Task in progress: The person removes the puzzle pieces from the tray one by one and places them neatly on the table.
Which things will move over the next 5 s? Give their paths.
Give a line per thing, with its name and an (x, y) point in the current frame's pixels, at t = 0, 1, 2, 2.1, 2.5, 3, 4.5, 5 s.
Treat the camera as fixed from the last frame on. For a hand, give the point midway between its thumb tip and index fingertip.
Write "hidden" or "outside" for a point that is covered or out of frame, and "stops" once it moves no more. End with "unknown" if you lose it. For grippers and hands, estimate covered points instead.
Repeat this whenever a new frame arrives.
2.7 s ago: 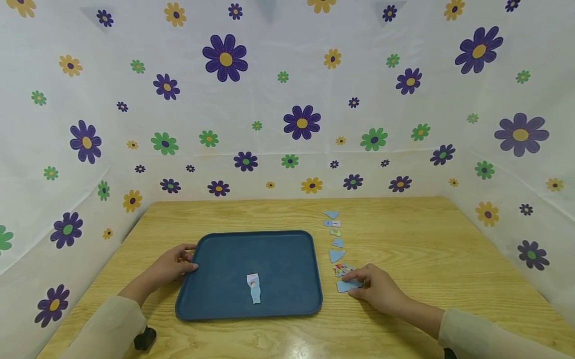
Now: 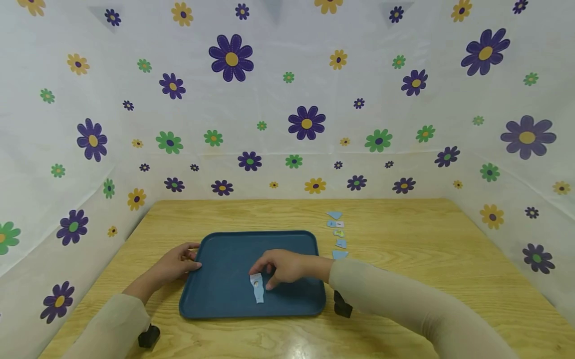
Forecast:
long light blue puzzle piece: (257, 288) (259, 289) (258, 286) (258, 286) (260, 283) (272, 276) (338, 290) (351, 297)
right hand: (261, 279) (261, 282) (263, 282) (263, 282) (265, 278) (276, 272) (339, 286) (353, 294)

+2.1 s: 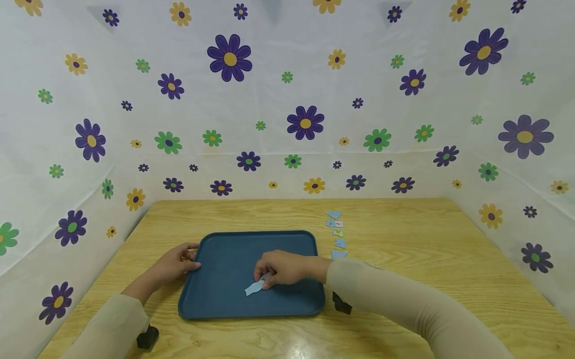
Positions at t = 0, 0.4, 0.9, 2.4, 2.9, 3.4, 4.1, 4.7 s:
long light blue puzzle piece: (257, 286) (259, 283) (271, 276) (337, 290) (350, 297) (353, 302) (353, 303) (352, 307)
right hand: (262, 282) (264, 278) (275, 272) (338, 286) (352, 294) (355, 297) (355, 299) (354, 303)

